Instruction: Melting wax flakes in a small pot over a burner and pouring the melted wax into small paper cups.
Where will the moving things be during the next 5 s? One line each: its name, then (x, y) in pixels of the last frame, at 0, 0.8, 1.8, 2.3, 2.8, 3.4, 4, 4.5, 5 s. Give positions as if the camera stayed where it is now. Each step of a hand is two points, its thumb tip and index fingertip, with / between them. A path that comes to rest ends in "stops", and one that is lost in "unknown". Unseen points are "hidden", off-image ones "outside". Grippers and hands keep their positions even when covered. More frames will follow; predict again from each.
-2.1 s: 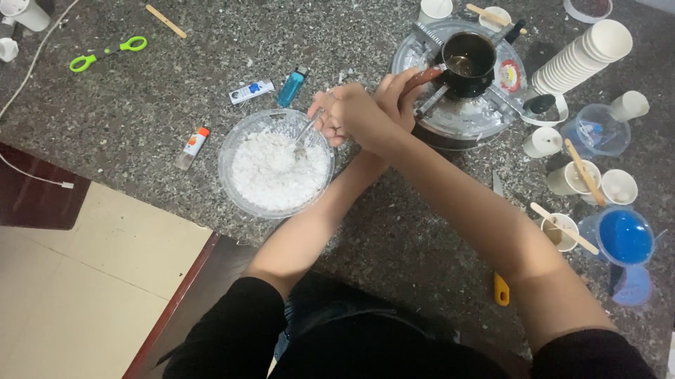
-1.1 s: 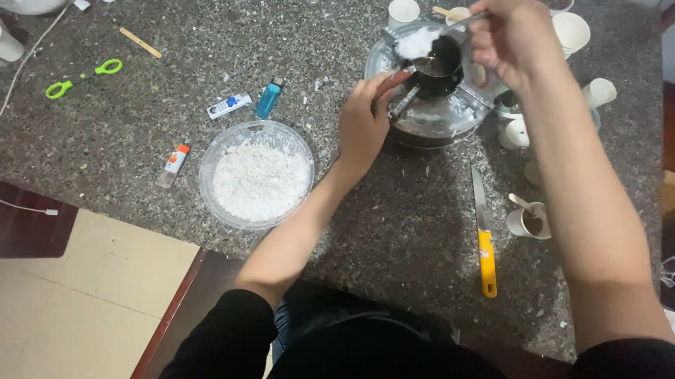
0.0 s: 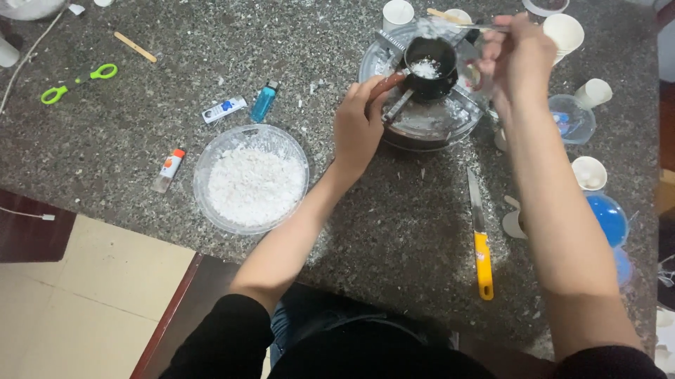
metal spoon: (466, 27) (276, 146) (280, 141) (360, 52) (462, 36) (450, 56) (447, 61) (438, 53) (453, 62)
small black pot with brown handle: (429, 62) (430, 63) (429, 63) (419, 84) (431, 61) stops
right hand: (519, 15)/(496, 21) (275, 127)/(273, 138) (291, 105)/(283, 127) (394, 11)/(382, 25) outside/(488, 13) (465, 39)/(451, 53) (460, 43)/(453, 59) (455, 47)/(441, 58) (468, 40)/(463, 58)

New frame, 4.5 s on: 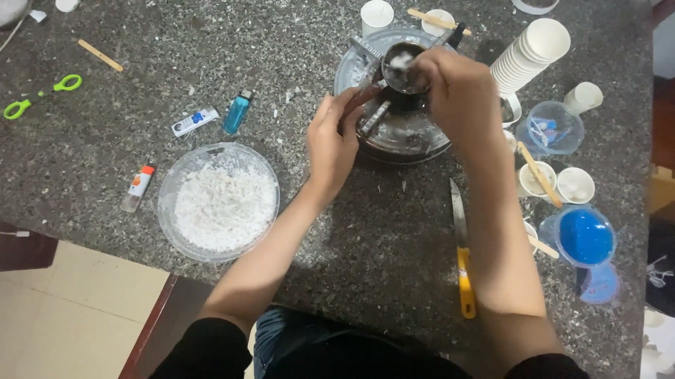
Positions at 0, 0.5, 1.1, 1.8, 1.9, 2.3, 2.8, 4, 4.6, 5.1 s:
metal spoon: (409, 66) (427, 76) (415, 65) (410, 70) (420, 68) (436, 63) (422, 97) (443, 70) (411, 81) (424, 79)
right hand: (427, 61)/(413, 71) (441, 53)/(437, 71) (430, 58)/(423, 66) (425, 64)/(410, 72) (439, 57)/(429, 71) (453, 70)/(440, 82) (434, 124)/(428, 117) (486, 80)/(464, 77) (427, 81)/(417, 87) (439, 64)/(437, 83)

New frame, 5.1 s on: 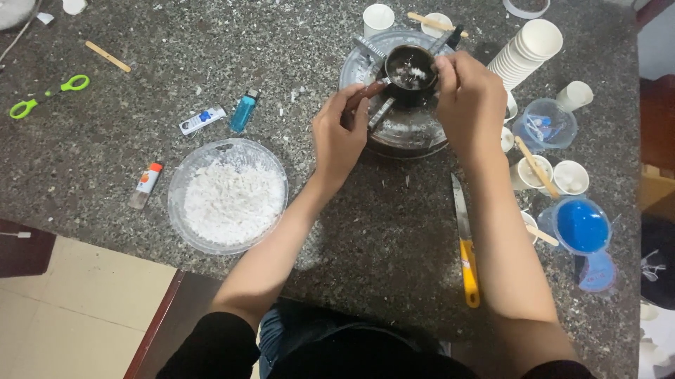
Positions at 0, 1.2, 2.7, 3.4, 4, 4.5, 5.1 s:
metal spoon: (428, 74) hidden hidden (436, 85) (442, 71) (444, 75) (457, 53)
small black pot with brown handle: (410, 69) (407, 66) (408, 64) (410, 66) (414, 67) (411, 56) (411, 63)
right hand: (443, 59)/(440, 78) (372, 113)/(367, 111) (373, 114)/(379, 119) (486, 86)/(470, 45) (460, 54)/(454, 60) (472, 68)/(465, 89) (503, 44)/(493, 80)

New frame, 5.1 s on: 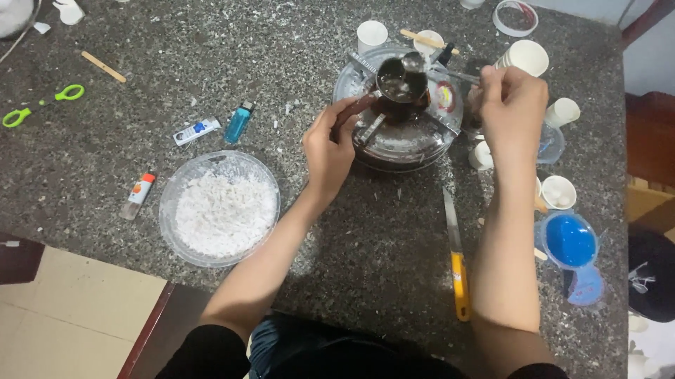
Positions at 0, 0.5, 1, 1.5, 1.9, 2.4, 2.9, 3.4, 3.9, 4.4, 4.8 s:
metal spoon: (447, 72) (410, 91) (415, 89) (416, 96) (423, 95) (436, 88) (429, 90) (427, 75) (414, 98) (422, 95) (430, 87)
right hand: (491, 65)/(481, 99) (415, 89)/(407, 87) (422, 91)/(414, 94) (427, 87)/(418, 93) (437, 91)/(427, 101) (461, 74)/(448, 71) (467, 78)/(453, 85) (445, 83)/(436, 83) (426, 110)/(419, 96) (433, 99)/(429, 88) (444, 85)/(436, 82)

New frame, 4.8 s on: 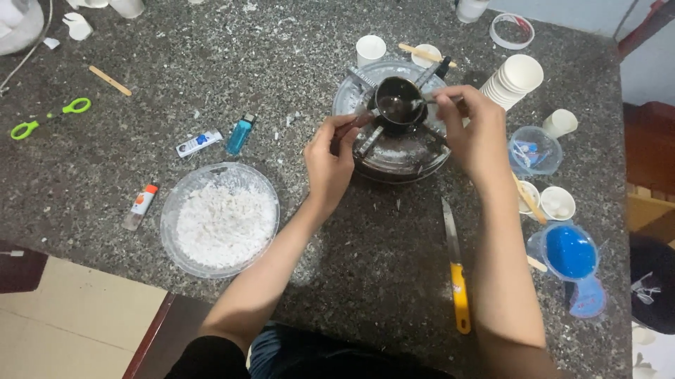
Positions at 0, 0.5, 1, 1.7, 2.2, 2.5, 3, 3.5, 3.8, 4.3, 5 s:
metal spoon: (426, 101) (436, 96) (424, 100) (439, 93) (432, 95) (435, 94) (428, 96) (439, 97) (425, 100) (440, 97) (435, 93)
right hand: (440, 99)/(431, 96) (472, 83)/(455, 85) (461, 98)/(447, 96) (469, 90)/(455, 95) (474, 78)/(451, 96) (481, 78)/(455, 87) (466, 83)/(447, 91) (479, 83)/(461, 90) (464, 92)/(448, 93) (483, 92)/(467, 91) (472, 82)/(453, 90)

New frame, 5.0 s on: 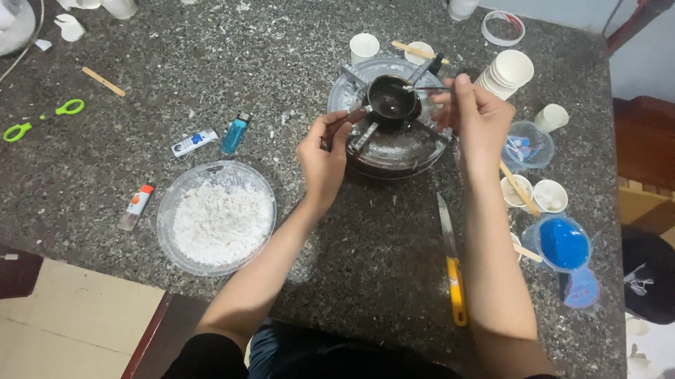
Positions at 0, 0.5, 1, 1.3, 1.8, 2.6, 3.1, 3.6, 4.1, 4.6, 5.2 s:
metal spoon: (428, 88) (407, 102) (404, 99) (402, 101) (408, 104) (400, 104) (406, 99) (401, 110) (400, 102) (402, 112) (400, 103)
right hand: (464, 77)/(445, 85) (427, 94)/(416, 99) (418, 97)/(406, 100) (417, 98)/(404, 106) (422, 94)/(412, 104) (417, 98)/(403, 107) (421, 104)/(412, 109) (419, 103)/(404, 109) (410, 105)/(402, 115) (419, 103)/(407, 115) (418, 108)/(411, 109)

